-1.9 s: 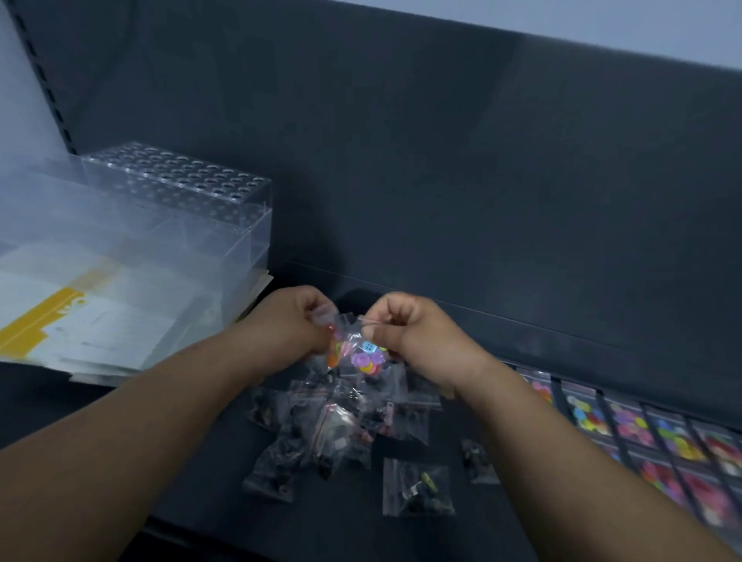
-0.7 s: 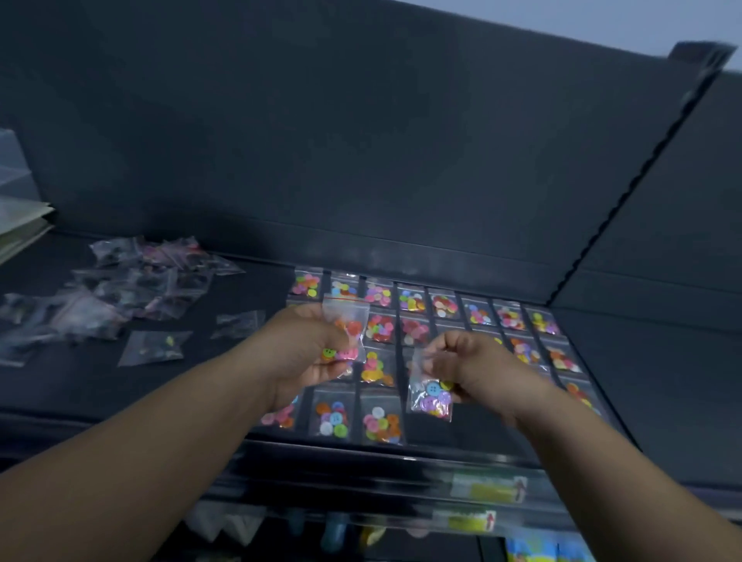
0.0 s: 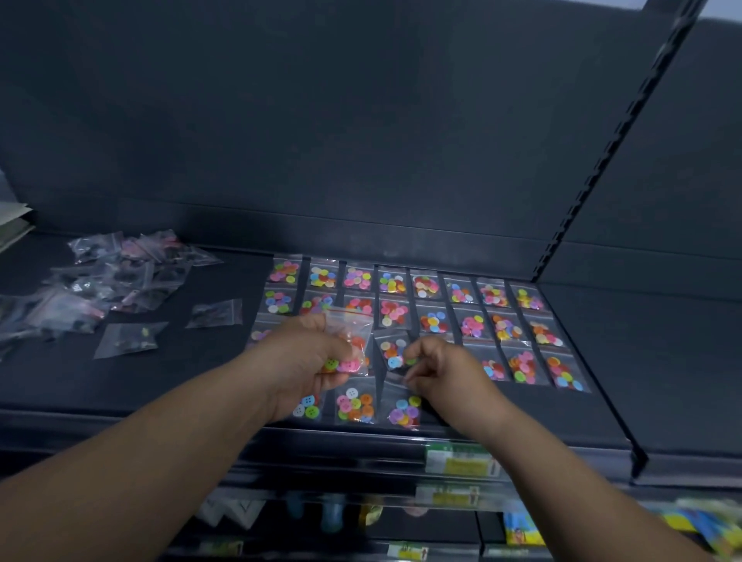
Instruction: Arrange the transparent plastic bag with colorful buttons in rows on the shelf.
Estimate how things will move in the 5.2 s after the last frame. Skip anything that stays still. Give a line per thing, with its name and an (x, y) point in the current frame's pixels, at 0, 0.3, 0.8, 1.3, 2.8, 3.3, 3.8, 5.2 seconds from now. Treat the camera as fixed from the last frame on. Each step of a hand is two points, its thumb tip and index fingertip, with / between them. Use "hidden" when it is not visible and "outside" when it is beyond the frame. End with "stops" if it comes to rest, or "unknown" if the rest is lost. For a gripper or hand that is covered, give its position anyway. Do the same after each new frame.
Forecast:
clear bag of pink, orange and green buttons: (347, 345) (349, 348) (345, 348) (355, 343) (453, 406) (447, 410) stops
left hand: (360, 354)/(358, 331) (355, 351)/(355, 333) (350, 350)/(353, 333) (360, 348)/(363, 334) (409, 397)/(419, 389) (385, 365)/(390, 348) (168, 298)/(166, 269) (132, 253)/(122, 245)
right hand: (414, 380)/(406, 365) (418, 354)/(408, 345) (408, 360)/(387, 354) (421, 364)/(389, 356) (463, 401)/(472, 390) (432, 355)/(437, 348) (217, 291)/(209, 268) (158, 259)/(149, 251)

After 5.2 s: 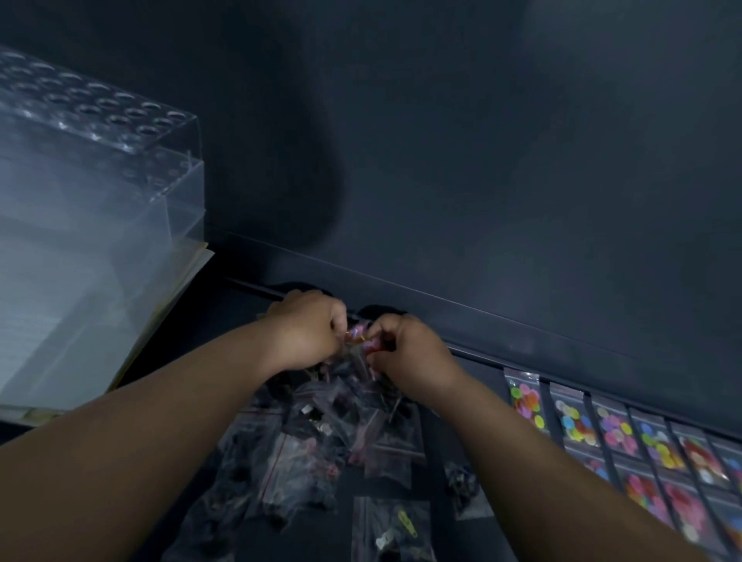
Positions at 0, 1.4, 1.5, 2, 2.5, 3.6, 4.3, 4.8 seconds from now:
clear bag of red and pink buttons: hidden (583, 444) (648, 476) outside outside outside stops
clear bag of multicolored buttons: hidden (538, 439) (618, 480) outside outside outside outside outside
clear bag of pink and blue buttons: hidden (496, 467) (560, 509) outside outside outside outside outside
left hand: (343, 347)/(339, 340) (503, 435)/(530, 416) (567, 477)/(601, 465) outside outside outside outside outside
right hand: (370, 358)/(365, 349) (543, 441)/(557, 434) (593, 468)/(625, 471) outside outside outside outside outside

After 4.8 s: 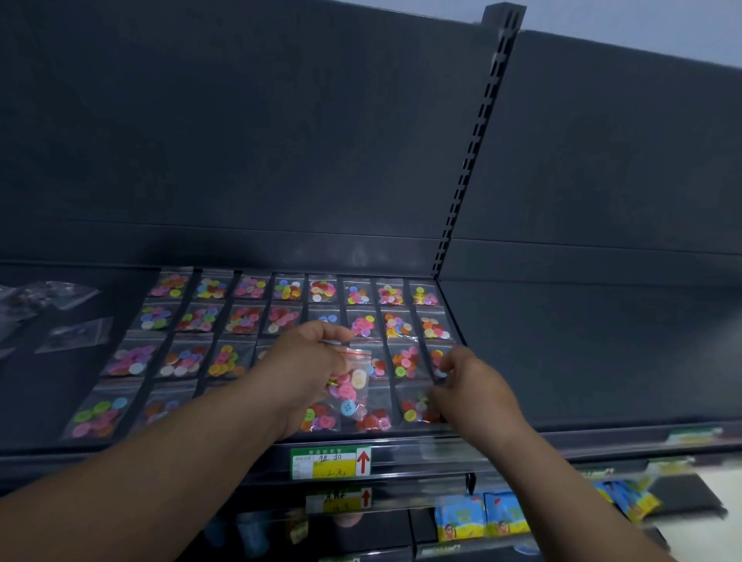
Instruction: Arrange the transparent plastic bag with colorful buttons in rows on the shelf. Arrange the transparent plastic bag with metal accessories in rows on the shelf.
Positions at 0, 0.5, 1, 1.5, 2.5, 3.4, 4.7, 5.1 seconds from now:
clear bag of pink and blue buttons: (350, 385) (394, 366) (434, 366) (457, 402) hidden hidden hidden (464, 410)
small clear bag of metal accessories: (75, 335) (75, 335) (75, 335) (75, 335) (75, 335) (75, 335) (37, 280) (67, 276)
small clear bag of metal accessories: hidden hidden hidden hidden hidden hidden outside (31, 276)
small clear bag of metal accessories: hidden hidden hidden hidden hidden hidden outside (22, 258)
left hand: (343, 370)/(359, 342) (405, 358)/(392, 359) (405, 386)/(407, 378) (381, 390)/(383, 373) (328, 375)/(336, 363) outside outside (24, 261)/(26, 257)
right hand: (428, 385)/(439, 374) (387, 372)/(407, 377) (435, 359)/(433, 363) (459, 395)/(465, 393) (455, 385)/(448, 391) (29, 339)/(33, 284) (35, 272)/(24, 267) (50, 284)/(61, 253)

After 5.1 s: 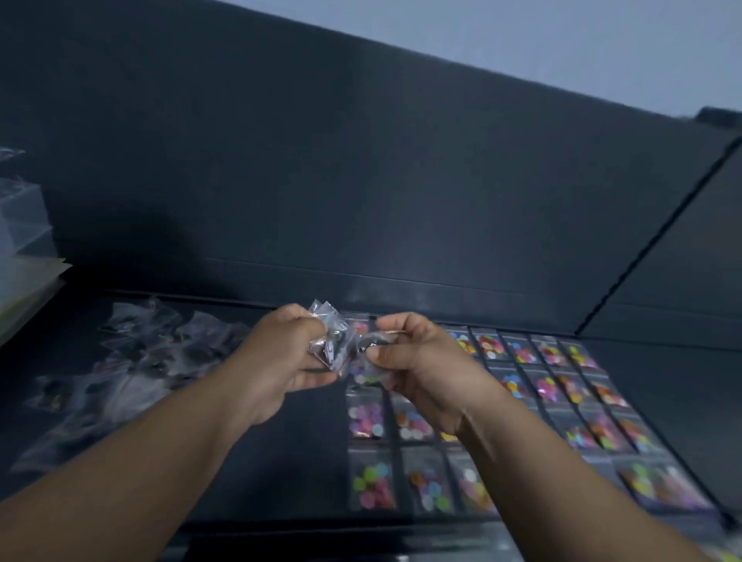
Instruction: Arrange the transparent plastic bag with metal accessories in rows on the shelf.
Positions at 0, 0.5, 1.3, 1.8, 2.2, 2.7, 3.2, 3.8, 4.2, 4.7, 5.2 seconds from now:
small clear bag of metal accessories: (371, 348) (731, 527) outside (704, 376) (642, 365) (646, 359) stops
small clear bag of metal accessories: (336, 345) (677, 520) outside (689, 388) (672, 386) (668, 372) (662, 364) (678, 355) (669, 354) (675, 365) (662, 360)
small clear bag of metal accessories: (327, 327) outside outside (732, 373) (734, 372) (728, 356) (725, 349) (728, 353) (723, 357) (721, 355) (730, 354)
left hand: (326, 329)/(334, 327) outside/(706, 482) outside (708, 378)/(698, 370) (677, 374)/(685, 375) (675, 356)/(679, 357) (673, 348)/(674, 347) (684, 351)/(686, 345) (675, 354)/(676, 351) (674, 355)/(676, 349) (683, 359)/(683, 348)
right hand: (364, 357)/(375, 327) outside outside (716, 376)/(710, 367) (656, 357)/(647, 344) (668, 367)/(646, 348) (664, 374)/(637, 361) (693, 353)/(702, 348) (685, 359)/(691, 352) (703, 358)/(701, 360) (696, 372)/(669, 355)

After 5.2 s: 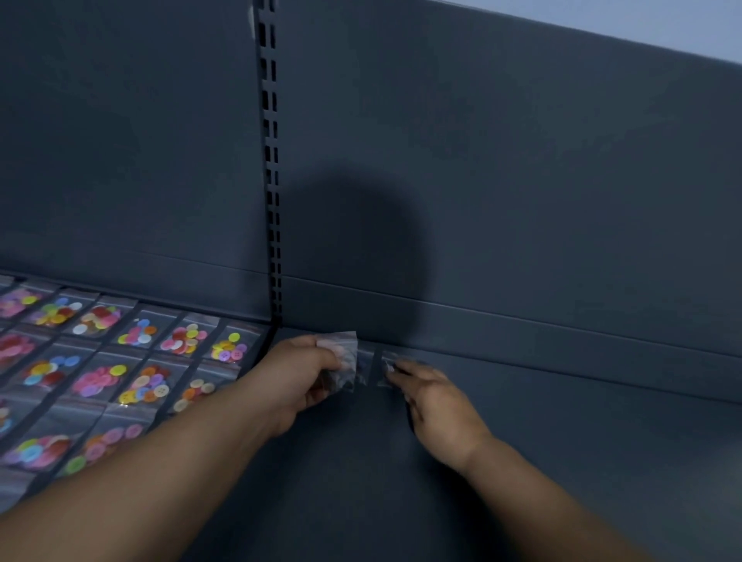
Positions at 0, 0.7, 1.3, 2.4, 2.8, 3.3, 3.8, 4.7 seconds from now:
small clear bag of metal accessories: (340, 358) (437, 363) (435, 376) stops
left hand: (341, 363)/(348, 348) (381, 364)/(383, 351) (390, 395)/(394, 355) (352, 423)/(327, 350) outside/(11, 456) unknown
right hand: (411, 389)/(383, 361) (438, 372)/(443, 357) (431, 402)/(428, 364) (385, 407)/(379, 353) (156, 487)/(164, 405) outside outside outside

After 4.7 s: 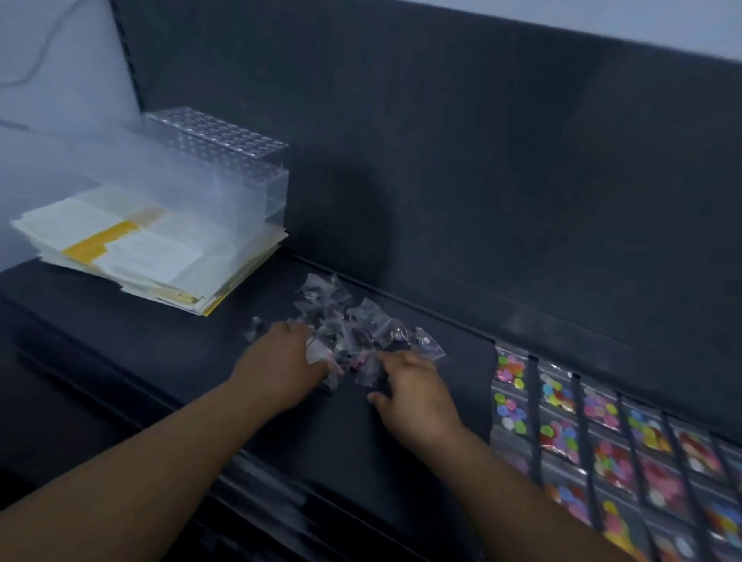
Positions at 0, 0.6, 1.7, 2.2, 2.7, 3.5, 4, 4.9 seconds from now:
bunch of clear bags of metal accessories: (325, 357) (318, 346) outside outside outside outside stops
crumpled clear bag of metal accessories: (371, 369) (371, 355) outside hidden outside outside outside outside
left hand: (334, 363)/(307, 326) (327, 310)/(323, 320) outside unknown
right hand: (369, 386)/(373, 357) (379, 359)/(378, 366) outside unknown

